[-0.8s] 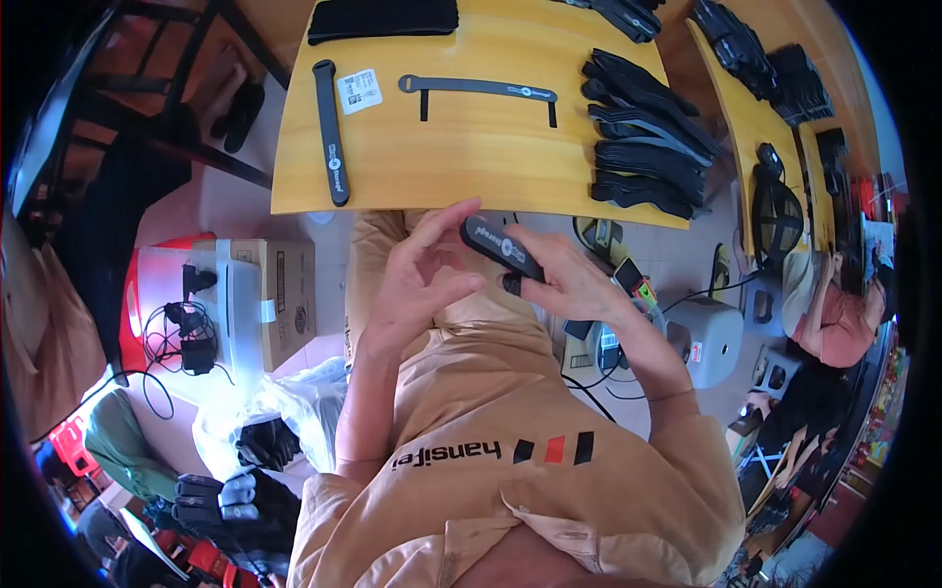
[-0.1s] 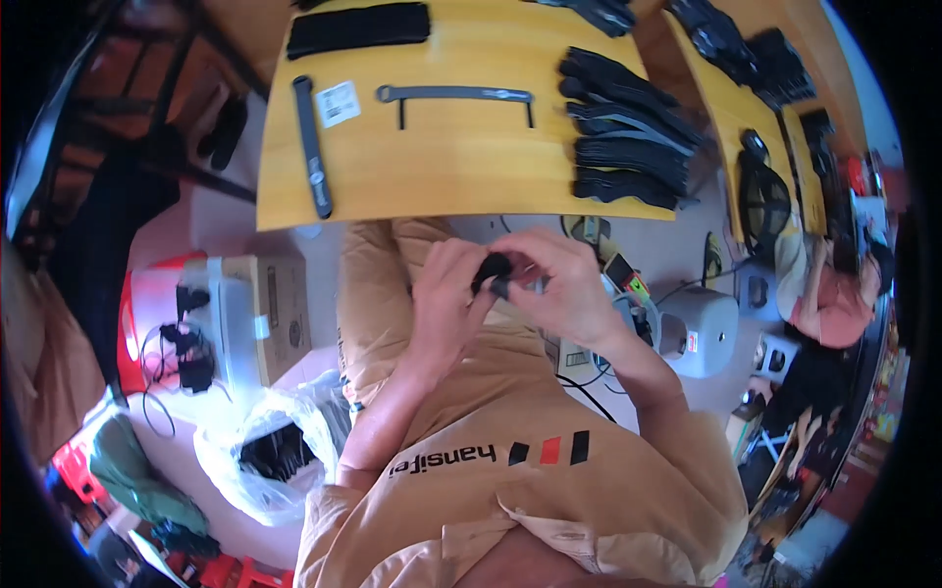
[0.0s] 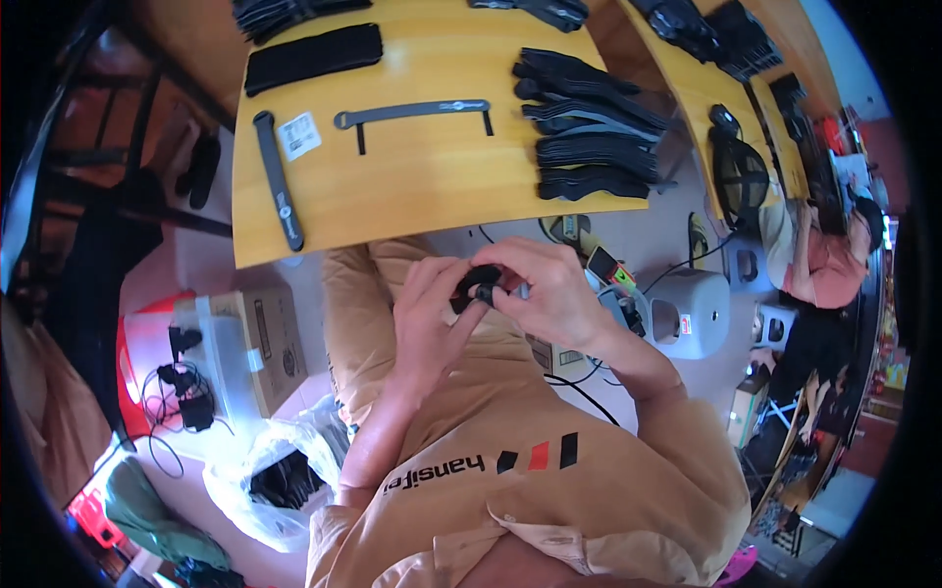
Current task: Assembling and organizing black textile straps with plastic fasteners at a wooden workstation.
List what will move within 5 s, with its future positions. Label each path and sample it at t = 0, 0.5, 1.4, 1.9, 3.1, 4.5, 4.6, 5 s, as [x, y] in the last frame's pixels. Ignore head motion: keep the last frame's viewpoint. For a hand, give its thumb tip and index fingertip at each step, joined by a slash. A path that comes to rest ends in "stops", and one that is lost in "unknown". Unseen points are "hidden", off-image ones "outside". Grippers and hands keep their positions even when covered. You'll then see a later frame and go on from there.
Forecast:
stack of black straps: [475, 284] [712, 76] [629, 48] [615, 41] [291, 260] [304, 259] [305, 258] [310, 264]
gray strap with white logo: [275, 181] [275, 181] [220, 209] [218, 272] [283, 260] [292, 254] [294, 254] [297, 261]
left hand: [482, 305]/[473, 260] [267, 223]/[241, 210] [232, 224]/[234, 219] [228, 286]/[239, 270] [352, 287]/[326, 249] [384, 281]/[358, 270] [386, 281]/[358, 269] [372, 279]/[355, 267]
right hand: [501, 286]/[479, 260] [717, 88]/[735, 57] [627, 51]/[619, 39] [631, 58]/[619, 33] [417, 296]/[381, 288] [428, 292]/[407, 284] [426, 291]/[407, 283] [444, 273]/[410, 268]

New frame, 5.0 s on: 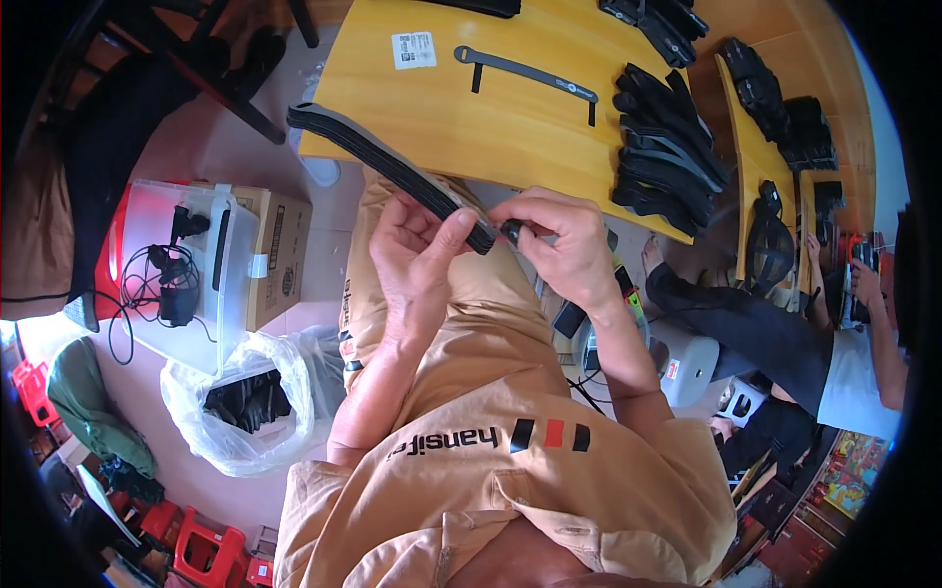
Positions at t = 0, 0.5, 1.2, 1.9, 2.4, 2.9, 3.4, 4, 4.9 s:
stack of black straps: [397, 172] [409, 172] [404, 172] [400, 174] [399, 182] [404, 194] [419, 201] [453, 222] [463, 213]
gray strap with white logo: [402, 159] [416, 164] [408, 160] [406, 164] [405, 170] [413, 186] [428, 192] [466, 220] [472, 211]
left hand: [465, 208]/[441, 192] [455, 210]/[449, 185] [475, 216]/[458, 193] [489, 240]/[476, 211] [476, 245]/[468, 226] [472, 265]/[467, 251] [471, 275]/[473, 262] [456, 302]/[462, 315] [482, 292]/[484, 306]
right hand: [526, 229]/[498, 212] [528, 248]/[503, 226] [518, 251]/[502, 228] [512, 249]/[503, 230] [496, 268]/[497, 250] [533, 268]/[514, 248] [499, 293]/[494, 276] [486, 327]/[476, 329] [504, 296]/[513, 301]

